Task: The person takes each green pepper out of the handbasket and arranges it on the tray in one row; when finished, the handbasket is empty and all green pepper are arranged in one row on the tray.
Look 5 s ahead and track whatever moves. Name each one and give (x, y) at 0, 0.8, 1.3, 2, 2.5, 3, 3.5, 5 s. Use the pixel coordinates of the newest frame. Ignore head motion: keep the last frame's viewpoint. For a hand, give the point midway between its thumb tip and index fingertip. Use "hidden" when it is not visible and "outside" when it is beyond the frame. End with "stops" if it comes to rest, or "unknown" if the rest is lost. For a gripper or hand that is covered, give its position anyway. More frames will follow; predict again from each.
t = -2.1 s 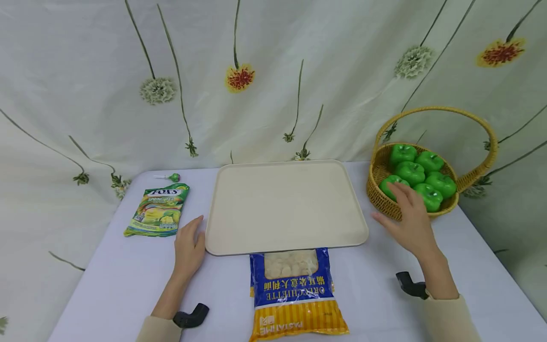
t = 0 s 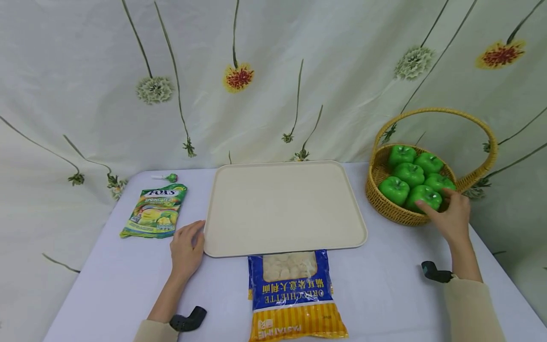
green bell pepper: (424, 199) (432, 193) (414, 176) (270, 164) (221, 171) (218, 182) (214, 187) (215, 188)
right hand: (420, 195) (426, 188) (406, 171) (259, 159) (209, 167) (204, 178) (200, 184) (332, 187)

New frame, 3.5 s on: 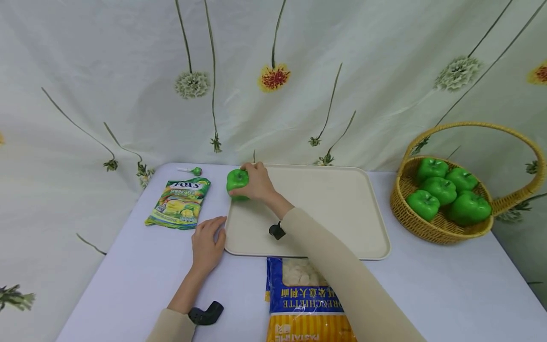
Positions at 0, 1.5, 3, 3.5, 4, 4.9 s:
green bell pepper: (423, 204) (423, 204) (423, 204) (423, 203) (424, 203) (439, 186)
right hand: (225, 180) (360, 194) (425, 195) (417, 198) (417, 198) (436, 178)

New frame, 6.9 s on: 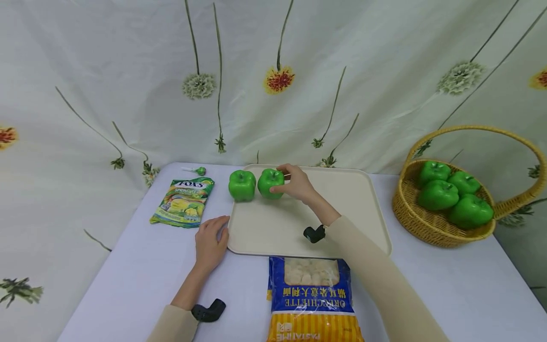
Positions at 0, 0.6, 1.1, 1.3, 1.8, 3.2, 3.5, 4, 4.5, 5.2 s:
right hand: (263, 179) (260, 183) (260, 181) (261, 181) (295, 183) (460, 167) (453, 172) (441, 180) (430, 186) (431, 184)

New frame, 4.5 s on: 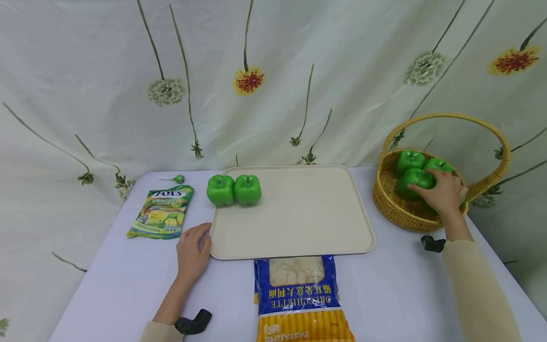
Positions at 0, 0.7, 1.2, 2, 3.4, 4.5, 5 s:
green bell pepper: (415, 183) (416, 182) (421, 175) (411, 170) (278, 183) (274, 187) (274, 188)
right hand: (406, 176) (407, 174) (411, 168) (401, 166) (265, 179) (260, 184) (260, 185)

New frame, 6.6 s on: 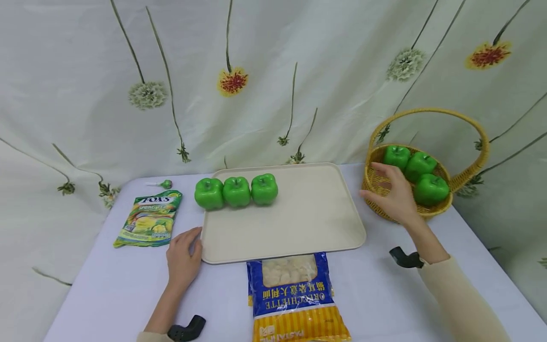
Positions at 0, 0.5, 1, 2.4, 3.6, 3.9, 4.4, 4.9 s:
green bell pepper: (431, 190) (431, 190) (431, 190) (425, 188) (413, 167) (372, 172) (311, 174) (296, 184)
right hand: (355, 179) (437, 162) (432, 172) (416, 184) (405, 161) (362, 166) (300, 170) (284, 181)

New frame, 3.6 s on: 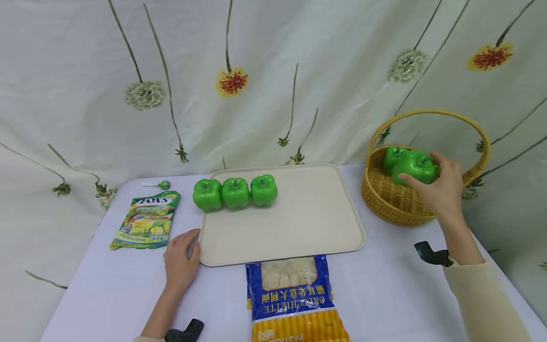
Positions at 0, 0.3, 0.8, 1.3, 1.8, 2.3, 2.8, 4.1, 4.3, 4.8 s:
green bell pepper: (415, 169) (373, 174) (312, 175) (296, 186) (293, 188) stops
right hand: (406, 164) (363, 168) (300, 171) (283, 182) (280, 185) (278, 185) (276, 185) (388, 167) (413, 147) (425, 138)

